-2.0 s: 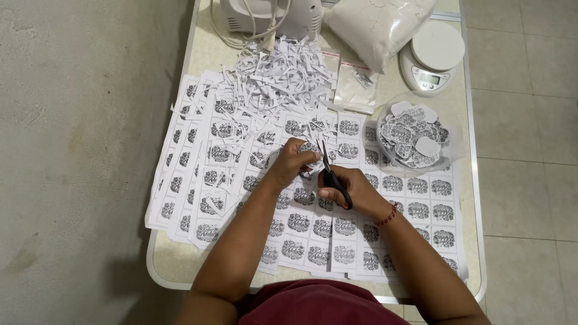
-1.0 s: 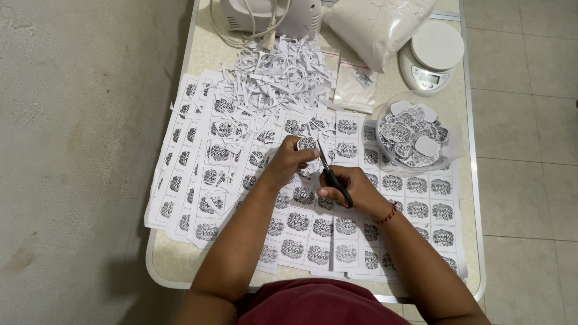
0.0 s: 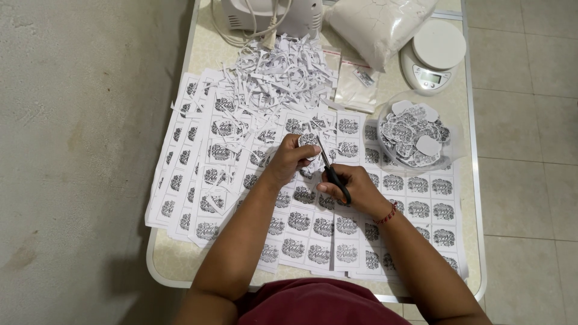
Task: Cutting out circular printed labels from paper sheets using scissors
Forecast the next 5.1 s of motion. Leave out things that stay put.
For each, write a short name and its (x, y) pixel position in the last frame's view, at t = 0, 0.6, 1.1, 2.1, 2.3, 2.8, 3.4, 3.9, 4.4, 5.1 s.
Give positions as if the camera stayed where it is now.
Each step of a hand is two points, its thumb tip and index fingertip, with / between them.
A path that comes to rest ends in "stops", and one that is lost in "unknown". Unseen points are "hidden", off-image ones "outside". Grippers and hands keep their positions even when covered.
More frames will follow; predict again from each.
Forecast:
black and orange scissors: (330, 172) (336, 165) (352, 164) (400, 161) (398, 164) (379, 158) (367, 156) (370, 158) (369, 158) (364, 149)
paper strip of printed labels: (347, 196) (347, 196) (347, 196) (347, 196) (347, 196) (347, 196) (347, 196) (331, 191) (305, 193) (289, 163)
left hand: (320, 150)/(308, 156) (322, 144)/(317, 153) (309, 135)/(334, 116) (310, 137)/(306, 123) (328, 155)/(316, 126) (270, 118)/(267, 105) (350, 208)/(337, 167) (319, 197)/(324, 160) (295, 189)/(305, 161) (270, 168)/(280, 153)
right hand: (319, 186)/(326, 188) (324, 177)/(326, 182) (336, 176)/(325, 163) (411, 152)/(412, 128) (404, 152)/(408, 126) (365, 152)/(376, 127) (350, 153)/(353, 128) (351, 157)/(356, 128) (351, 156)/(354, 134) (342, 146)/(354, 136)

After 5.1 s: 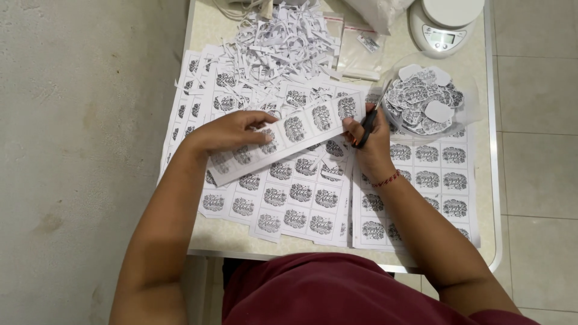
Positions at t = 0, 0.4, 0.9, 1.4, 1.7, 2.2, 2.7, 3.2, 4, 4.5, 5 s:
black and orange scissors: (369, 120) (377, 117) (377, 122) (367, 132) (371, 127) (353, 134) (353, 125) (337, 145) (337, 142) stops
paper strip of printed labels: (284, 134) (285, 124) (295, 118) (281, 120) (276, 116) (269, 116) (272, 109) (267, 118) (277, 119) stops
left hand: (268, 141)/(279, 127) (199, 111)/(243, 119) (328, 125)/(324, 151) (322, 122)/(326, 142) (317, 121)/(323, 139) (312, 116)/(321, 132) (314, 110)/(324, 127) (309, 109)/(319, 121) (319, 115)/(327, 137) (323, 111)/(328, 134) (324, 121)/(328, 143)
right hand: (346, 118)/(359, 107) (351, 115)/(363, 108) (350, 118)/(363, 116) (346, 126)/(358, 105) (350, 128)/(357, 113) (331, 141)/(330, 130) (330, 144)/(337, 116) (324, 164)/(334, 166) (326, 159)/(335, 162) (325, 156)/(332, 157) (328, 155)/(334, 155)

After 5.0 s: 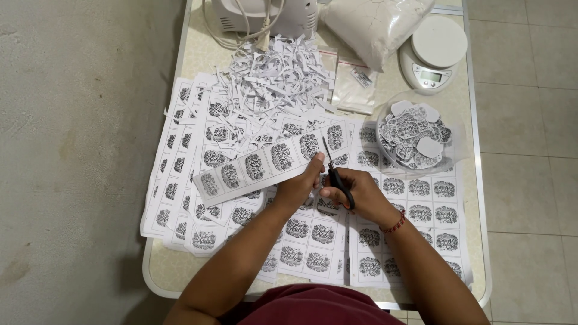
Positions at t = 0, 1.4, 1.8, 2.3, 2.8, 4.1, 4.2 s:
black and orange scissors: (333, 174) (354, 161) (371, 157) (371, 156) (333, 182) (334, 177) (334, 177)
paper strip of printed labels: (275, 159) (268, 165) (280, 164) (283, 155) (284, 156) stops
left hand: (319, 160)/(323, 180) (324, 169)/(326, 192) (335, 168)/(325, 200) (309, 152)/(317, 168) (314, 158)/(319, 166) (320, 161)/(324, 176) (319, 165)/(323, 182)
right hand: (322, 190)/(327, 190) (333, 168)/(336, 168) (344, 169)/(350, 158) (357, 157)/(349, 156) (322, 202)/(322, 199) (323, 194)/(327, 195) (323, 193)/(327, 193)

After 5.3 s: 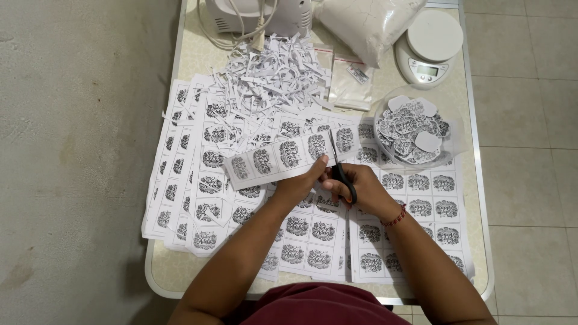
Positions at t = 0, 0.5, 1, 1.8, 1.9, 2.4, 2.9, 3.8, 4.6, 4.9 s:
black and orange scissors: (339, 169) (337, 167) (356, 155) (362, 155) (343, 163) (330, 176) (330, 174) (329, 173) (333, 169) (333, 168)
paper strip of printed labels: (287, 154) (278, 157) (280, 157) (288, 143) (282, 143) (290, 145) (290, 144) (287, 145) (293, 148) (291, 150)
left hand: (323, 161)/(325, 176) (323, 160)/(326, 173) (326, 159)/(320, 164) (308, 149)/(317, 162) (305, 149)/(315, 162) (314, 154)/(318, 162) (317, 155)/(318, 158) (314, 149)/(320, 162) (321, 153)/(323, 173) (322, 154)/(323, 175)
right hand: (324, 183)/(331, 188) (324, 181)/(327, 184) (331, 167)/(335, 157) (344, 158)/(338, 152) (332, 176)/(323, 169) (318, 193)/(324, 194) (317, 191)/(325, 195) (318, 189)/(324, 191) (319, 183)/(324, 185) (321, 183)/(324, 184)

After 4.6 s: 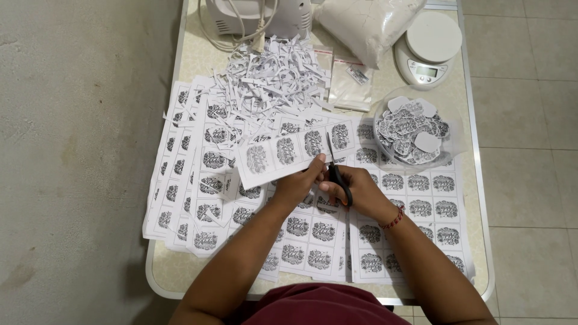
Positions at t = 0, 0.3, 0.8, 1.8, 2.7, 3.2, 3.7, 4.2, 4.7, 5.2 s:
black and orange scissors: (334, 171) (334, 169) (337, 168) (351, 158) (356, 156) (335, 175) (333, 178) (332, 174) stops
paper strip of printed labels: (294, 150) (293, 151) (291, 154) (287, 153) (301, 134) (296, 131) (305, 133) (309, 133) (311, 133) (305, 133)
left hand: (322, 155)/(324, 174) (323, 155)/(324, 176) (325, 157)/(325, 174) (323, 158)/(324, 177) (309, 147)/(321, 161) (306, 144)/(318, 155) (314, 143)/(323, 156) (317, 146)/(324, 159) (320, 147)/(323, 170) (315, 145)/(324, 159)
right hand: (321, 184)/(325, 186) (322, 184)/(325, 186) (323, 181)/(328, 184) (330, 167)/(332, 167) (342, 162)/(338, 164) (323, 186)/(320, 185) (320, 195)/(323, 196) (318, 190)/(323, 191) (321, 184)/(324, 186) (322, 184)/(328, 188)

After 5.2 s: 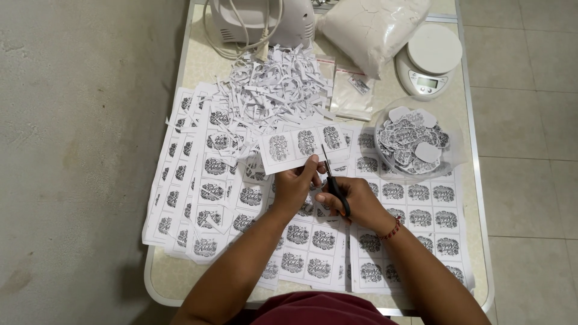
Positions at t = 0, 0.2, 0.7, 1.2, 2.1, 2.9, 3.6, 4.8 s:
black and orange scissors: (331, 181) (333, 179) (336, 178) (340, 177) (362, 166) (331, 188) stops
paper strip of printed labels: (304, 144) (309, 147) (313, 149) (309, 153) (318, 158) (303, 141) (318, 148) (320, 150)
left hand: (314, 156)/(323, 170) (320, 159)/(325, 175) (321, 164)/(326, 176) (322, 177)/(326, 191) (332, 178)/(326, 201) (299, 147)/(306, 158) (315, 157)/(317, 172) (321, 161)/(319, 169)
right hand: (320, 195)/(326, 199) (320, 192)/(326, 197) (321, 189)/(327, 196) (323, 186)/(328, 192) (338, 175)/(343, 174) (318, 207)/(319, 205) (319, 206)/(323, 208) (318, 200)/(326, 202)

